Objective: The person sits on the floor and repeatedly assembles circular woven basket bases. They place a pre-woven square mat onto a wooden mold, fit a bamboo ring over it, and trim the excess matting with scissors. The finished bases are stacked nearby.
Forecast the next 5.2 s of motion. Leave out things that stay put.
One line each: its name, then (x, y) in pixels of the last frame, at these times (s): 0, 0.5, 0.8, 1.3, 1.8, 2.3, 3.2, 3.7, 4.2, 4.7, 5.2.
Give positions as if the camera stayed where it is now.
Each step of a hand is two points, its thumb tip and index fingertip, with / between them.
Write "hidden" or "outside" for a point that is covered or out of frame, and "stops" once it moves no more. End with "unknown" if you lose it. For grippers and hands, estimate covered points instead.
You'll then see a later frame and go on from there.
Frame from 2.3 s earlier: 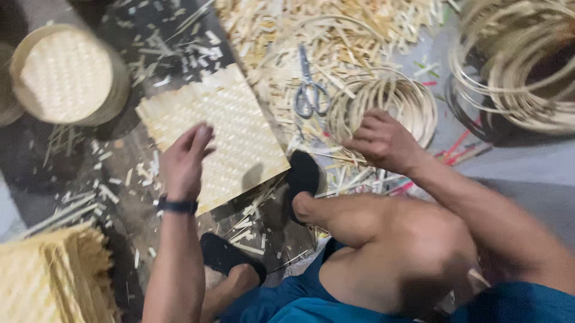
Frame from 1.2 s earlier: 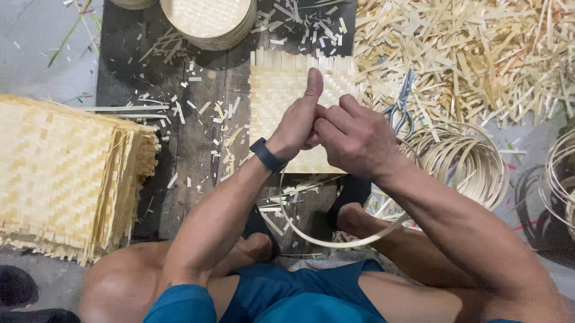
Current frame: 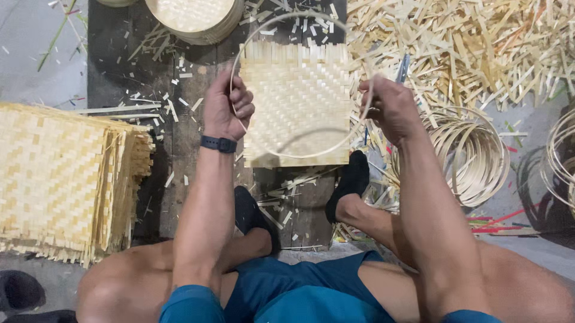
thin bamboo ring: (302, 85) (297, 115) (296, 113) (298, 116) (298, 120) (301, 116) (301, 112) (300, 117) (307, 123) (306, 117) (308, 89)
woven bamboo mat: (296, 105) (296, 105) (296, 105) (296, 105) (296, 105) (295, 98) (301, 99) (300, 109) (302, 122) (300, 120) (308, 89)
left hand: (227, 65)/(234, 81) (253, 118)/(247, 111) (250, 112)/(247, 113) (251, 117)/(245, 117) (252, 119)/(249, 120) (288, 68)/(287, 63) (293, 65)/(283, 75) (292, 66)/(284, 73) (272, 66)/(267, 63) (262, 98)/(262, 106) (249, 86)/(245, 87)
right hand: (376, 80)/(365, 92) (340, 108)/(341, 100) (339, 108)/(341, 103) (343, 114)/(344, 110) (343, 114)/(344, 113) (275, 163)/(275, 131) (316, 50)/(320, 57) (322, 67)/(325, 87) (281, 70)/(290, 79) (267, 72)/(281, 69) (410, 84)/(417, 83)

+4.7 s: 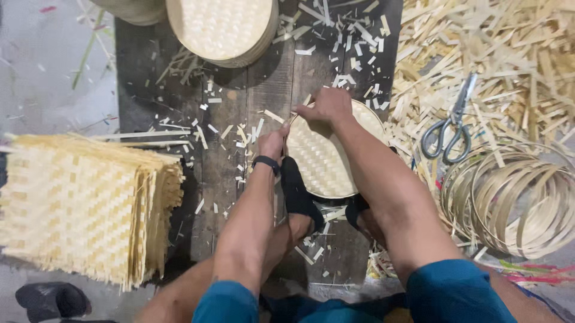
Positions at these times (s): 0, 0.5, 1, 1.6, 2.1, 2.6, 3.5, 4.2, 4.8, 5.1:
thin bamboo ring: (335, 148) (341, 121) (328, 151) (332, 175) (339, 182) (337, 176) (335, 170) (339, 178) (331, 181) (326, 185)
woven bamboo mat: (329, 153) (341, 121) (328, 151) (332, 175) (339, 180) (337, 174) (335, 168) (339, 178) (332, 179) (326, 183)
metal scissors: (453, 124) (453, 124) (453, 124) (453, 124) (453, 124) (453, 124) (387, 178) (379, 166) (387, 167) (388, 165)
left hand: (286, 123)/(285, 130) (272, 119)/(267, 118) (263, 140)/(271, 142) (273, 153)/(271, 150) (283, 164)/(272, 151) (346, 182)/(303, 161) (349, 198)/(325, 145) (331, 200)/(343, 155) (353, 199)/(313, 159) (335, 213)/(328, 159)
right hand: (293, 108)/(310, 99) (479, 154)/(487, 146) (392, 155)/(387, 156) (344, 193)/(373, 152) (326, 230)/(310, 168) (390, 157)/(406, 143) (393, 190)/(407, 185) (393, 174)/(408, 164) (404, 174)/(415, 166) (397, 174)/(412, 165)

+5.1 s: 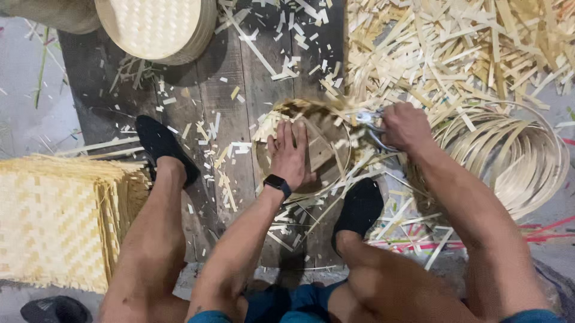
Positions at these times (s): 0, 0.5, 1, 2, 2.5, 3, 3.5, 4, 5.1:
thin bamboo ring: (303, 150) (301, 149) (296, 150) (294, 159) (294, 157) (298, 157) (296, 160) (299, 162) (303, 166)
woven bamboo mat: (303, 148) (301, 149) (295, 151) (292, 157) (292, 155) (300, 155) hidden hidden hidden
round wooden mold: (305, 150) (303, 150) (298, 151) (296, 159) (295, 156) (300, 158) (297, 160) (301, 164) (303, 167)
metal scissors: (367, 121) (363, 121) (350, 125) (354, 124) (340, 121) (341, 122) (340, 124) (370, 106) (410, 91)
left hand: (315, 176)/(298, 122) (300, 173)/(312, 128) (323, 160)/(265, 136) (296, 186)/(296, 130) (324, 169)/(266, 137) (312, 190)/(292, 127) (323, 186)/(302, 135) (319, 163)/(299, 126) (265, 148)/(259, 145)
right hand: (376, 128)/(390, 117) (377, 126)/(385, 115) (361, 133)/(375, 118) (360, 133)/(375, 118) (351, 126)/(358, 115) (353, 127)/(368, 114) (358, 131)/(367, 104) (373, 120)/(386, 117) (345, 167)/(345, 166)

